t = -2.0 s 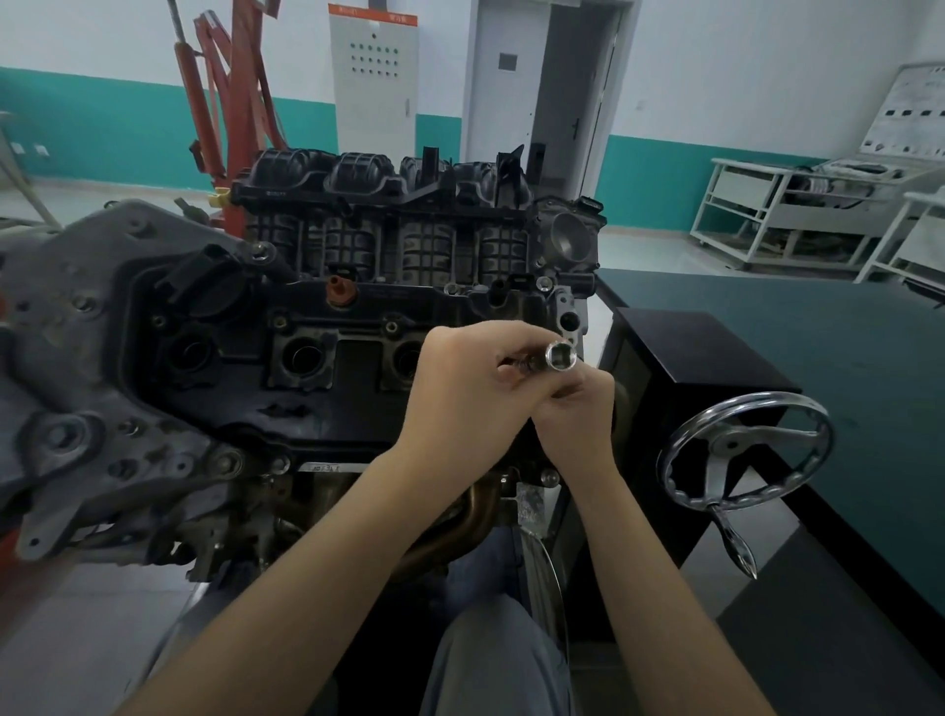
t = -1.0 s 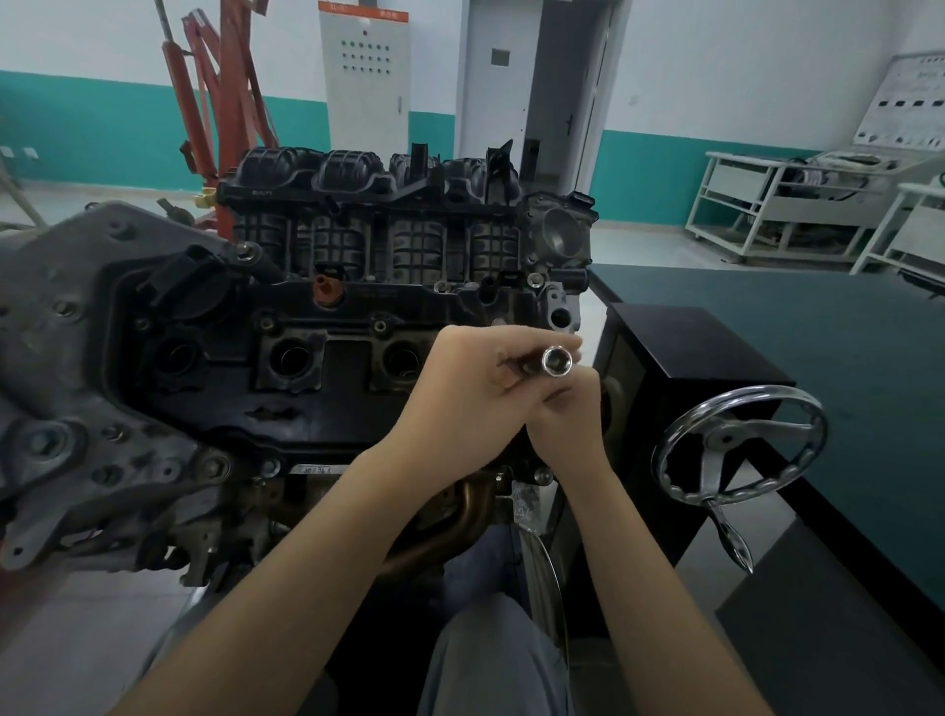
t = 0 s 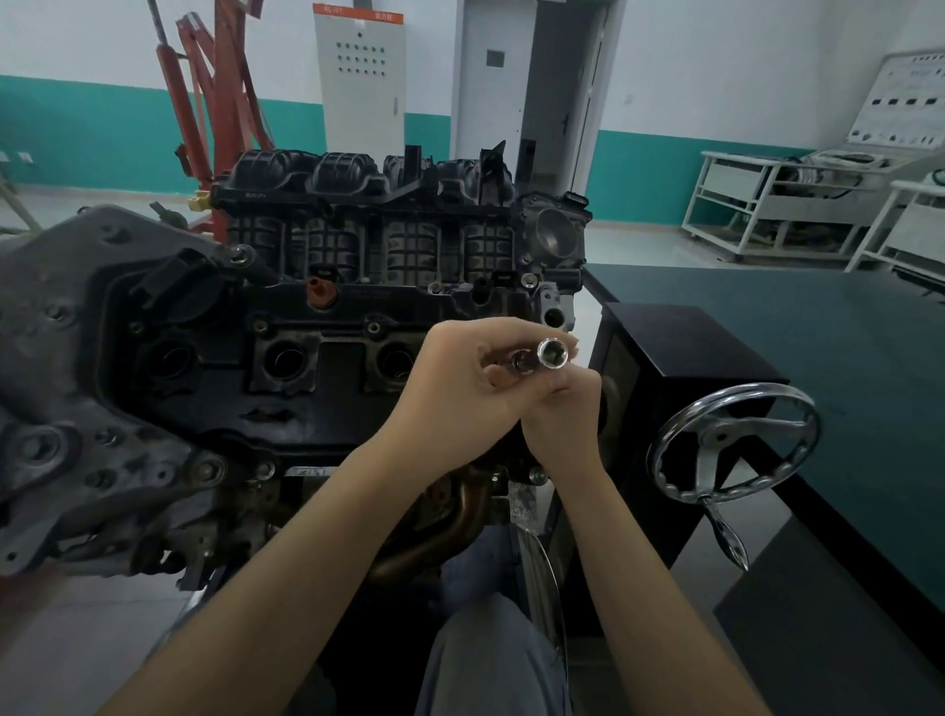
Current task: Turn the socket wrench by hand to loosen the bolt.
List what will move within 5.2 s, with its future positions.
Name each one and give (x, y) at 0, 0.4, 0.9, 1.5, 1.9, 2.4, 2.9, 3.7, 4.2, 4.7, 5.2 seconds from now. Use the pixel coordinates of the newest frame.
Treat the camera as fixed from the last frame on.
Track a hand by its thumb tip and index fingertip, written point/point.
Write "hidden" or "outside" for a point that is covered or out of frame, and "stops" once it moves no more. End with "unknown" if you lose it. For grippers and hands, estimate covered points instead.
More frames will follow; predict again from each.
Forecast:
chrome socket wrench with extension: (536, 357) (543, 360) (547, 361) (548, 356) (553, 364) (553, 357) (559, 358) (565, 357) (556, 353) stops
right hand: (500, 358)/(490, 362) (503, 357)/(494, 366) (509, 365)/(502, 387) (498, 360)/(494, 365) (505, 361)/(510, 381) (507, 364)/(510, 384) (507, 360)/(514, 374) (503, 358)/(509, 359) (510, 362)/(516, 374) (505, 358)/(499, 363) (504, 356)/(499, 359)

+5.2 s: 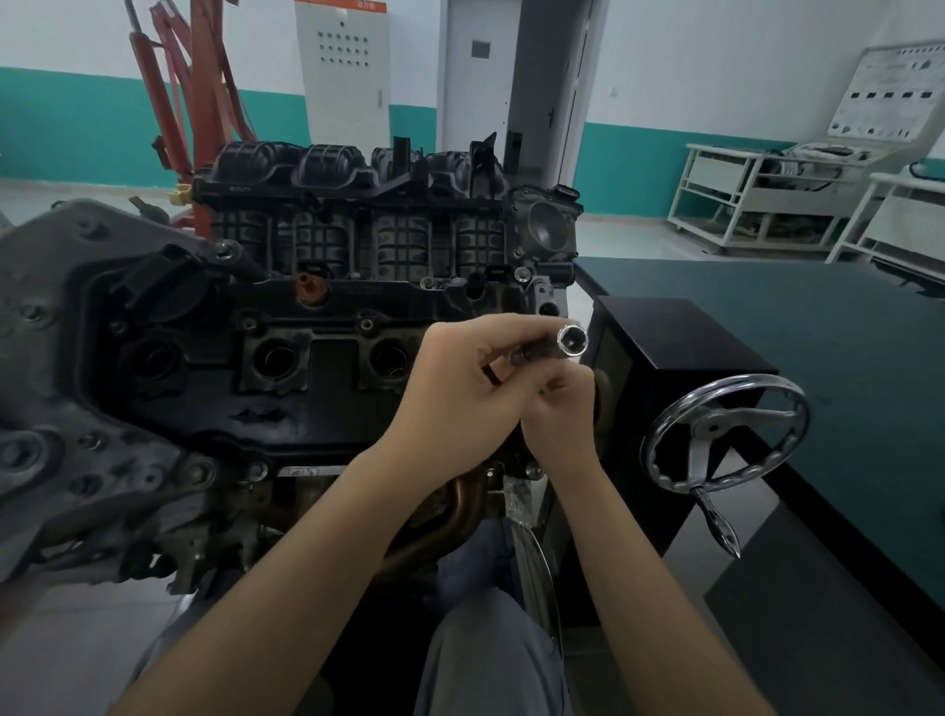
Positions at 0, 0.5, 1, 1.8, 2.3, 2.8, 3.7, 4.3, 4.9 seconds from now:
right hand: (499, 351)/(494, 354) (500, 355)/(501, 366) (497, 357)/(488, 361) (498, 354)/(492, 352) (493, 359)/(490, 357) (493, 356)/(495, 360) (505, 359)/(506, 386) (504, 357)/(500, 367) (503, 358)/(495, 376)

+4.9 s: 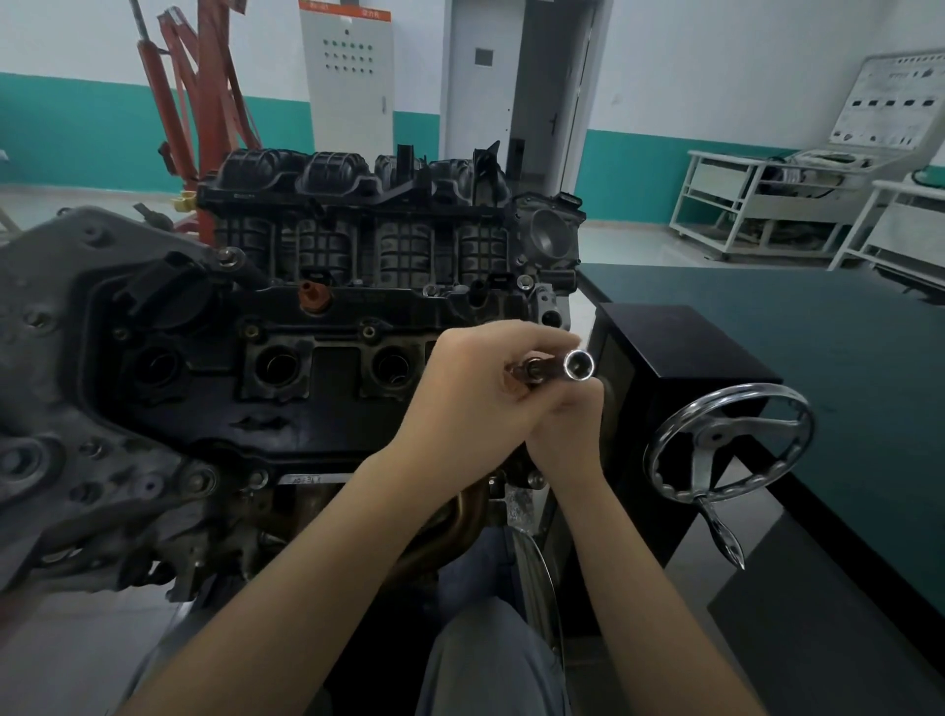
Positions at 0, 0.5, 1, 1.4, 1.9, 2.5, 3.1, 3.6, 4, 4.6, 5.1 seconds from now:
left hand: (562, 375)/(572, 338) (566, 377)/(569, 347) (553, 355)/(556, 336) (556, 369)/(564, 342) (558, 366)/(567, 345) (556, 367)/(582, 336) (560, 382)/(584, 347) (566, 377)/(580, 340) (568, 370)/(587, 333) stops
right hand: (505, 367)/(498, 385) (507, 372)/(506, 396) (505, 371)/(498, 386) (504, 368)/(506, 374) (503, 366)/(508, 380) (504, 368)/(510, 387) (507, 363)/(504, 369) (505, 362)/(501, 362) (511, 364)/(509, 369) (509, 364)/(512, 374) (503, 361)/(514, 383)

